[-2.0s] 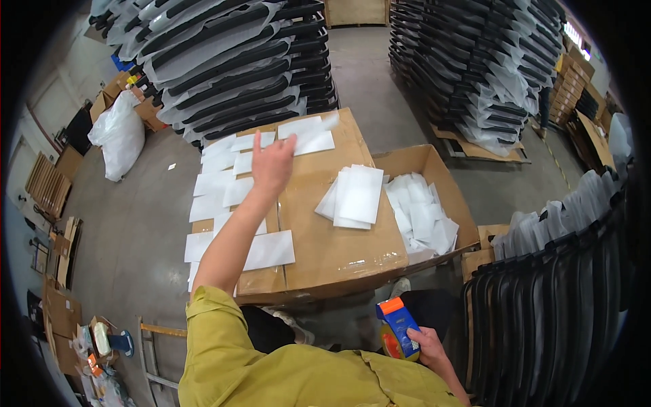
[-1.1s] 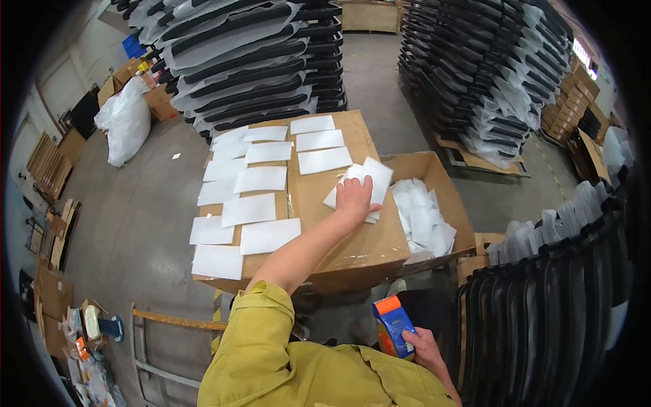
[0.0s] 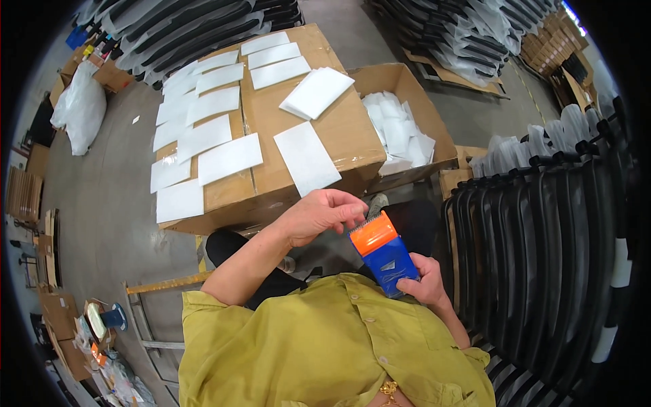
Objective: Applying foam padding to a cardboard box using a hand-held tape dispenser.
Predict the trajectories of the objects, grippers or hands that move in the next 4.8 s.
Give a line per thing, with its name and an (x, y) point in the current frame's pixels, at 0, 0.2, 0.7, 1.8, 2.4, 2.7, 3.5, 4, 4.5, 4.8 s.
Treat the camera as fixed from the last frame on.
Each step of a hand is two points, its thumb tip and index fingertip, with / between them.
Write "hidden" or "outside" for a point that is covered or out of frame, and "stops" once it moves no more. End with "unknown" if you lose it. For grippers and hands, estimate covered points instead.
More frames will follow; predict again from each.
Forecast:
blue and orange tape dispenser: (384, 254) (380, 258) (370, 262) (354, 230) (349, 229) (350, 238) (385, 246) (393, 244) (390, 243) (383, 244)
white foam sheet: (306, 158) (306, 158) (306, 158) (313, 160) (306, 163) (306, 162) (229, 76) (265, 59) (271, 28) (281, 93)
left hand: (360, 211)/(363, 209) (357, 221)/(359, 223) (343, 222)/(347, 233) (311, 142)/(308, 140) (277, 180)/(282, 190) (320, 181)/(323, 179) (284, 132)/(291, 119) (270, 68)/(276, 66) (265, 63)/(268, 53) (252, 111)/(259, 95)
right hand: (396, 284)/(394, 268) (392, 289)/(392, 268) (386, 294)/(389, 272) (367, 245)/(362, 245) (360, 238)/(356, 242) (361, 257)/(360, 254) (399, 236)/(387, 237) (406, 241)/(396, 244) (404, 240)/(395, 244) (395, 243)/(386, 247)

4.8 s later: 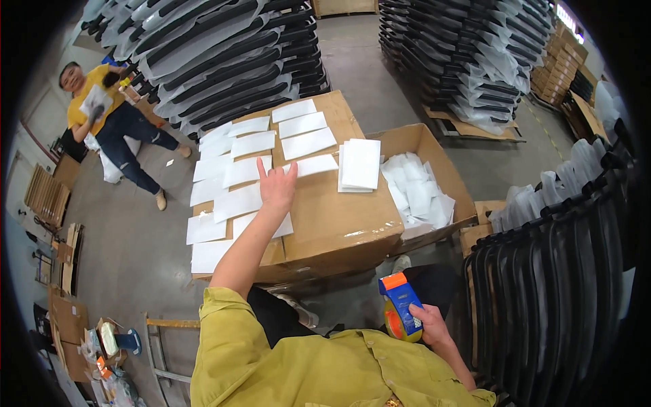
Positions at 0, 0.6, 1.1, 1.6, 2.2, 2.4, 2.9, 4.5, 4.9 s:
blue and orange tape dispenser: (401, 306) (403, 305) (402, 308) (411, 307) (391, 320) (378, 313) (357, 317) (376, 300) (392, 305)
white foam sheet: (311, 166) (303, 178) stops
white foam sheet: (361, 164) (366, 159) (374, 158) (336, 237) (332, 242) (332, 242) (332, 242) (416, 406) (334, 214)
left hand: (285, 180)/(291, 165) (378, 181)/(360, 169) (367, 181)/(362, 178) (302, 230)/(314, 224) (371, 289)/(375, 292) (363, 267)/(363, 279) (337, 217)/(334, 219) (391, 335)/(401, 331) (327, 223)/(312, 212)
right hand: (412, 306)/(404, 309) (415, 308)/(406, 310) (414, 311)/(402, 312) (425, 322)/(417, 314) (402, 347)/(406, 327) (386, 341)/(389, 324) (363, 335)/(362, 329) (397, 306)/(386, 305) (408, 301)/(395, 304)

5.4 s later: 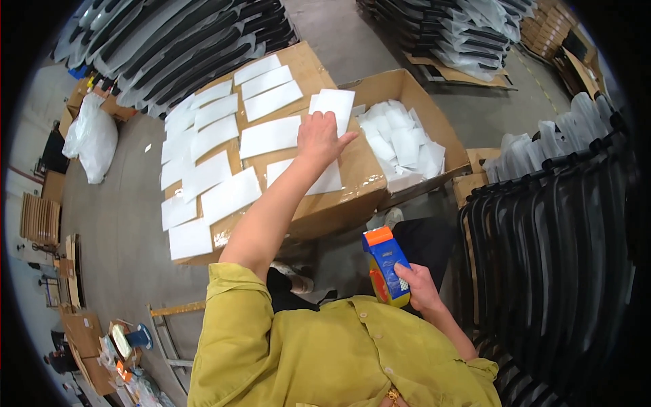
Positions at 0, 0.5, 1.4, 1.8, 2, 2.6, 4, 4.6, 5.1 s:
blue and orange tape dispenser: (387, 267) (392, 256) (398, 248) (369, 176) (366, 176) (364, 186) (417, 277) (408, 272) (414, 254)
white foam sheet: (336, 108) (333, 113) (330, 121) (330, 121) (330, 121) (326, 113) (397, 241) (350, 194) (326, 57)
left hand: (351, 136)/(330, 125) (362, 127)/(339, 126) (341, 136)/(335, 136) (328, 112)/(324, 108) (317, 106)/(305, 90) (330, 129)/(319, 122) (364, 248)/(369, 208) (327, 216)/(325, 175) (320, 75)/(305, 52)
right hand: (399, 266)/(386, 268) (406, 267)/(394, 265) (413, 261)/(402, 255) (377, 159)/(367, 172) (371, 152)/(363, 170) (368, 171)/(362, 184) (438, 262)/(427, 262) (422, 267)/(411, 270) (428, 253)/(418, 256)

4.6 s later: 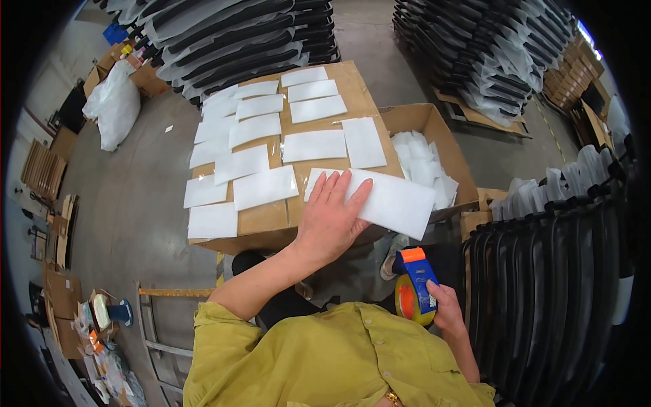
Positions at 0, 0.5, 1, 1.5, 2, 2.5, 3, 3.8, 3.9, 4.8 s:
blue and orange tape dispenser: (416, 286) (423, 272) (430, 263) (436, 260) (432, 270) (407, 284) (391, 260) (392, 191) (394, 192) (432, 181)
white foam sheet: (390, 202) (376, 81) (338, 75) stops
white foam sheet: (363, 142) (363, 142) (363, 142) (363, 142) (363, 142) (363, 142) (363, 142) (363, 142) (363, 142) (389, 168)
left hand: (360, 221)/(368, 183) (367, 96)/(358, 73) (338, 82)/(322, 78) (365, 118)/(359, 112) (436, 223)/(433, 229) (397, 224)/(397, 241) (380, 207)/(375, 214) (365, 124)/(361, 117) (360, 118)/(354, 110) (371, 157)/(371, 197)
right hand: (429, 282)/(418, 285) (436, 271)/(426, 274) (444, 266)/(434, 271) (447, 265)/(438, 265) (438, 301)/(439, 288) (414, 318)/(414, 302) (401, 281)/(395, 276) (404, 172)/(391, 185) (407, 172)/(392, 183) (453, 153)/(432, 161)

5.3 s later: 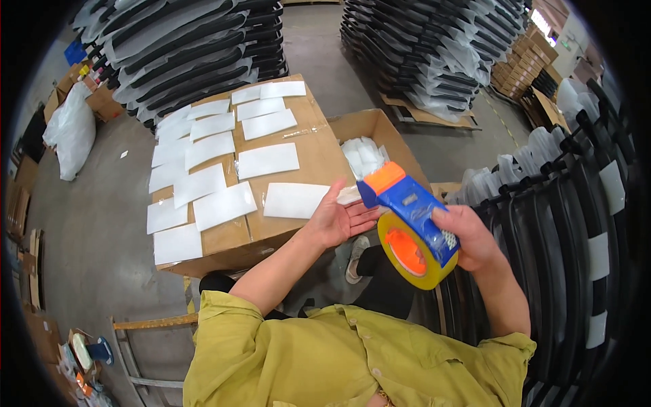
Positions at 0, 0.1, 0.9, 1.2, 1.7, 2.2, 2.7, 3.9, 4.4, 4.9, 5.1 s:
blue and orange tape dispenser: (410, 224) (409, 243) (394, 284) (393, 289) (412, 241) (379, 178) (327, 150) (334, 145) stops
white foam sheet: (350, 194) (351, 188) (329, 174) (329, 173) (432, 340) (165, 294) (166, 163) (553, 213) (569, 366) hidden hidden
left hand: (342, 176)/(370, 197) (352, 184)/(371, 195) (341, 180)/(343, 177) (342, 178)/(345, 176) (412, 315)/(424, 304) (180, 286)/(173, 275) (182, 185)/(176, 176) (519, 206)/(526, 191) (544, 362)/(581, 319) (560, 360)/(579, 323) (509, 358)/(523, 339)
right hand: (436, 211)/(415, 220) (432, 241)/(414, 244) (404, 311)/(402, 301) (403, 317)/(404, 304) (427, 254)/(413, 257) (386, 209)/(397, 195) (334, 173)/(338, 158) (545, 161)/(519, 183) (573, 362)/(565, 345) unknown

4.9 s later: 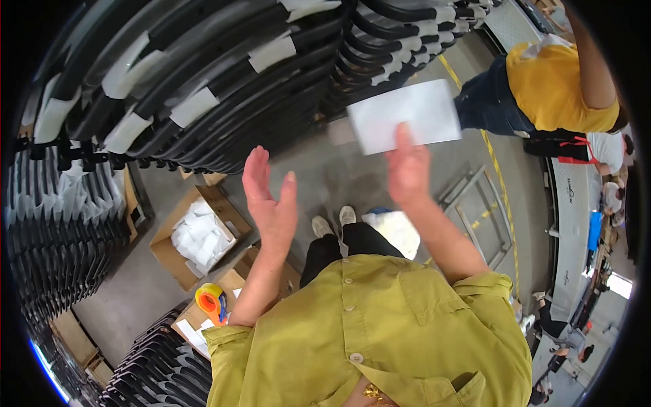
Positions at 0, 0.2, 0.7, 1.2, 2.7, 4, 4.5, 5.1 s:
white foam sheet: (404, 117) (432, 144) (316, 207) (304, 240) (351, 208) (375, 214) (310, 193) (210, 247)
blue stool with white padded seat: (392, 231) (392, 231) (392, 231) (400, 243) (419, 257) stops
large closed cardboard box: (232, 300) (232, 300) (232, 300) (232, 300) (232, 300) (232, 300) (232, 300) (261, 302)
left hand: (290, 176)/(256, 151) (294, 204)/(279, 185) (321, 211)/(318, 203) (307, 242)/(301, 238) (353, 211)/(349, 206) (372, 213)/(373, 214) (333, 287)/(330, 288) (341, 355)/(334, 349)
right hand: (404, 126)/(386, 138) (444, 151)/(427, 151) (373, 221)/(372, 207) (399, 242)/(395, 238) (410, 305)/(397, 308) (382, 200)/(376, 199) (310, 182)/(317, 187) (219, 250)/(222, 251)

